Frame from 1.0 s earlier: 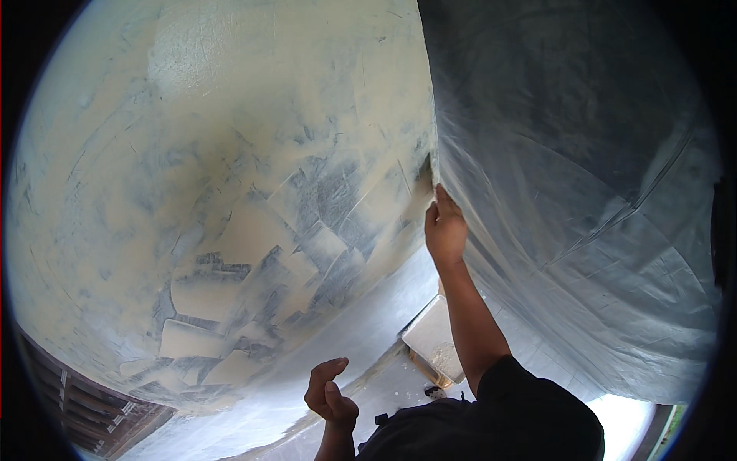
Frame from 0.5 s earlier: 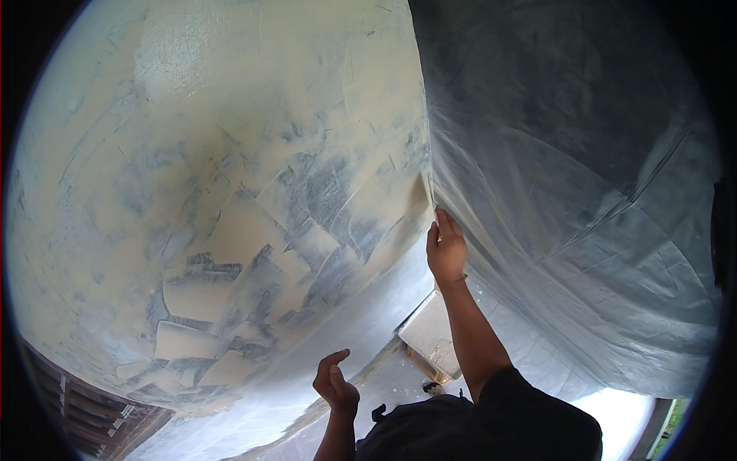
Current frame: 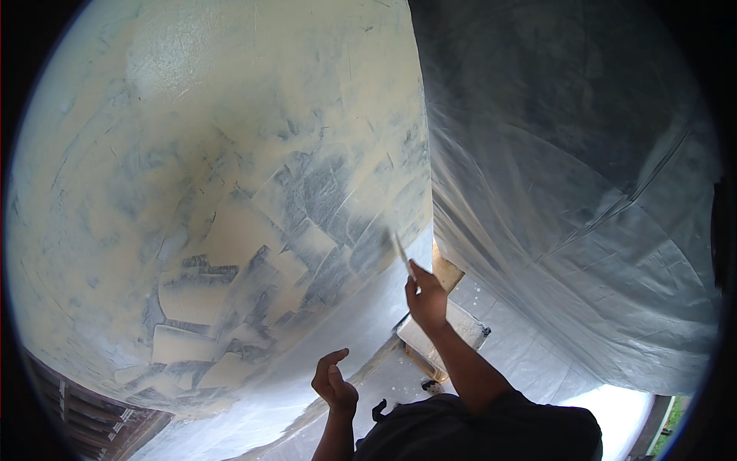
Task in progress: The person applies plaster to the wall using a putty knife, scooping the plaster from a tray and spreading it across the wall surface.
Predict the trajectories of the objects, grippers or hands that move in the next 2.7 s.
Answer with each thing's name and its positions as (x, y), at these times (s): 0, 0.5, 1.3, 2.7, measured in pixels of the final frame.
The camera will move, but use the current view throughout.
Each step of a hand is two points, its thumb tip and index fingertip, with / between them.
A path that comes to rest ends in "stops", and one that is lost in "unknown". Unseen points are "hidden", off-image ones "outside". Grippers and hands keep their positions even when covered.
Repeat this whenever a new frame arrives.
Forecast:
plaster-coated putty knife: (404, 257) (376, 290) (356, 278) (415, 241)
left hand: (333, 367)/(344, 355) (334, 370)/(347, 359) (321, 383)/(334, 377) (319, 391)/(332, 385)
right hand: (412, 279)/(412, 260) (385, 307)/(386, 292) (361, 301)/(365, 278) (407, 267)/(415, 250)

